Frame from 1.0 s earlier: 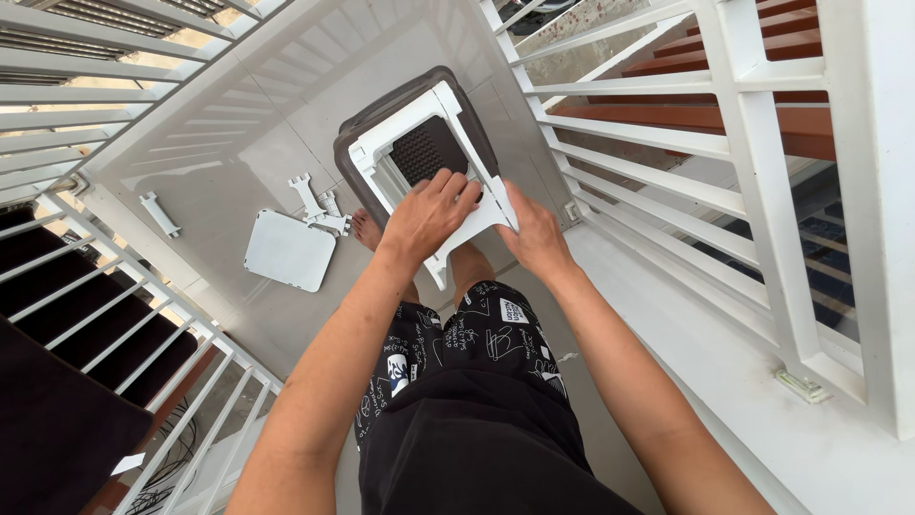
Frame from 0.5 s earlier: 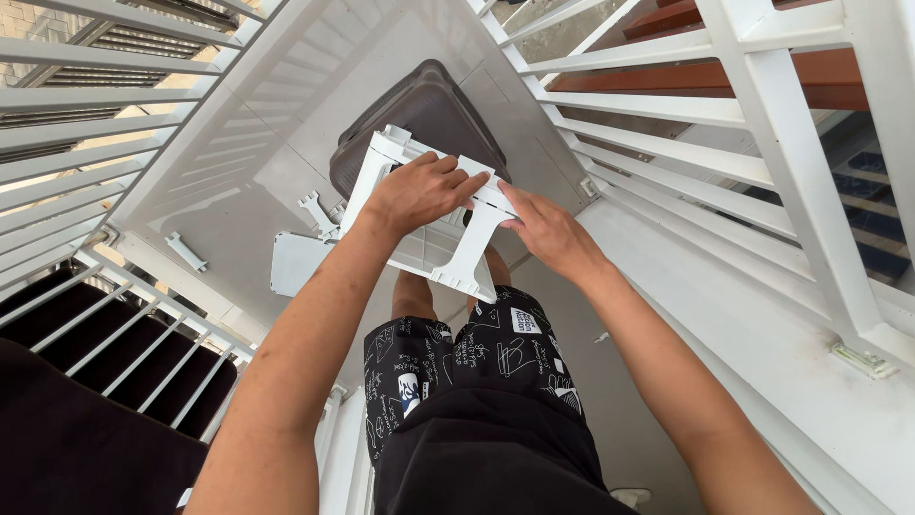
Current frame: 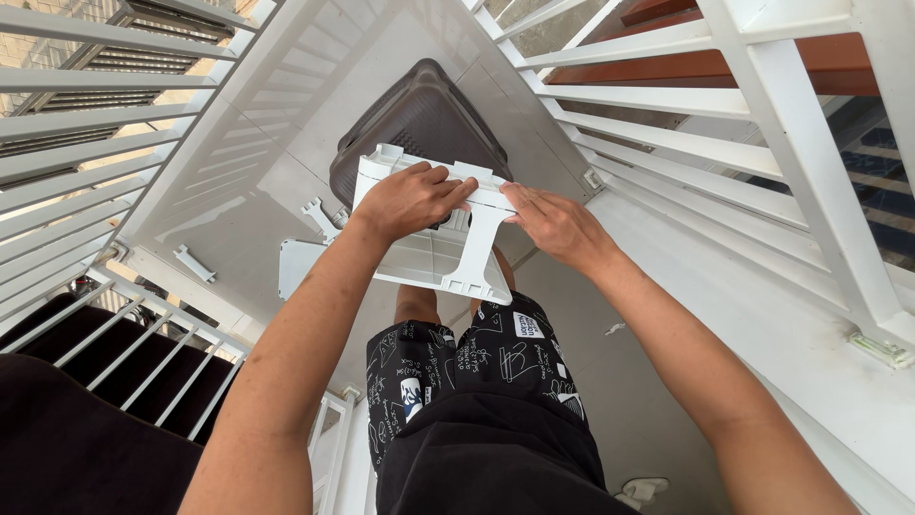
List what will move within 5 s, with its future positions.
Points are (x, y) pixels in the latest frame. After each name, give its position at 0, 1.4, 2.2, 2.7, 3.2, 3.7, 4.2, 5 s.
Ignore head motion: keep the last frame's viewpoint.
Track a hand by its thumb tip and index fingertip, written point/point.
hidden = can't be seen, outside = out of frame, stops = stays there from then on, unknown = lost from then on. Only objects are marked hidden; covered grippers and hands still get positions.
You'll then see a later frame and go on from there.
white plastic rack frame with legs: (429, 225) (425, 223) (443, 185) (461, 174) (456, 161) (454, 159) (447, 164) (452, 174)
left hand: (462, 208)/(470, 177) (459, 206)/(474, 170) (419, 225)/(405, 218) (438, 265)/(411, 232) (424, 260)/(402, 226) (435, 256)/(405, 222) (437, 250)/(407, 231) (444, 257)/(421, 248)
right hand: (510, 219)/(508, 186) (513, 216)/(506, 184) (446, 253)/(461, 241) (447, 227)/(455, 217) (440, 222)/(447, 214) (442, 228)/(444, 209) (448, 246)/(429, 213) (456, 249)/(431, 216)

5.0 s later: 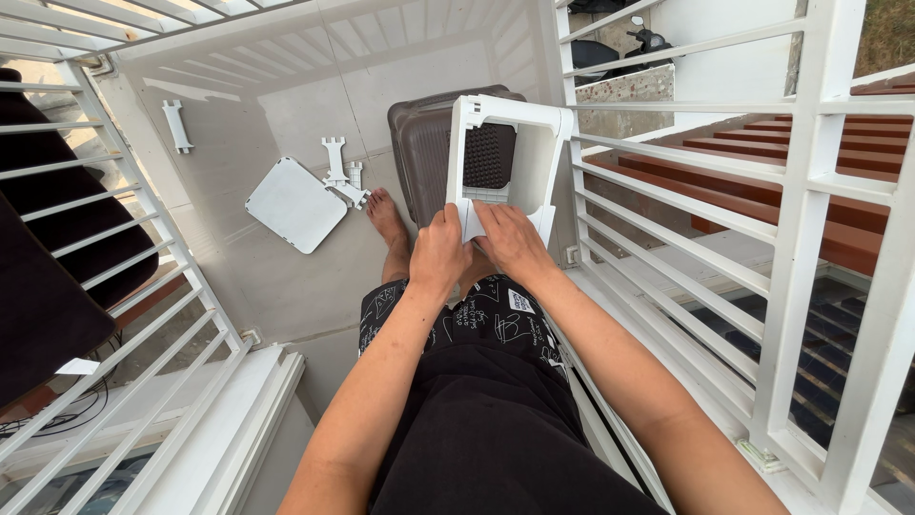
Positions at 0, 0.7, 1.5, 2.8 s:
white plastic rack frame with legs: (509, 172) (492, 181) (509, 161) (521, 169)
left hand: (464, 239)/(450, 221) (469, 175)/(430, 138) (462, 195)/(480, 154) (474, 202)/(468, 146)
right hand: (478, 236)/(476, 197) (485, 254)/(476, 222) (488, 209)/(501, 161) (481, 195)/(499, 155)

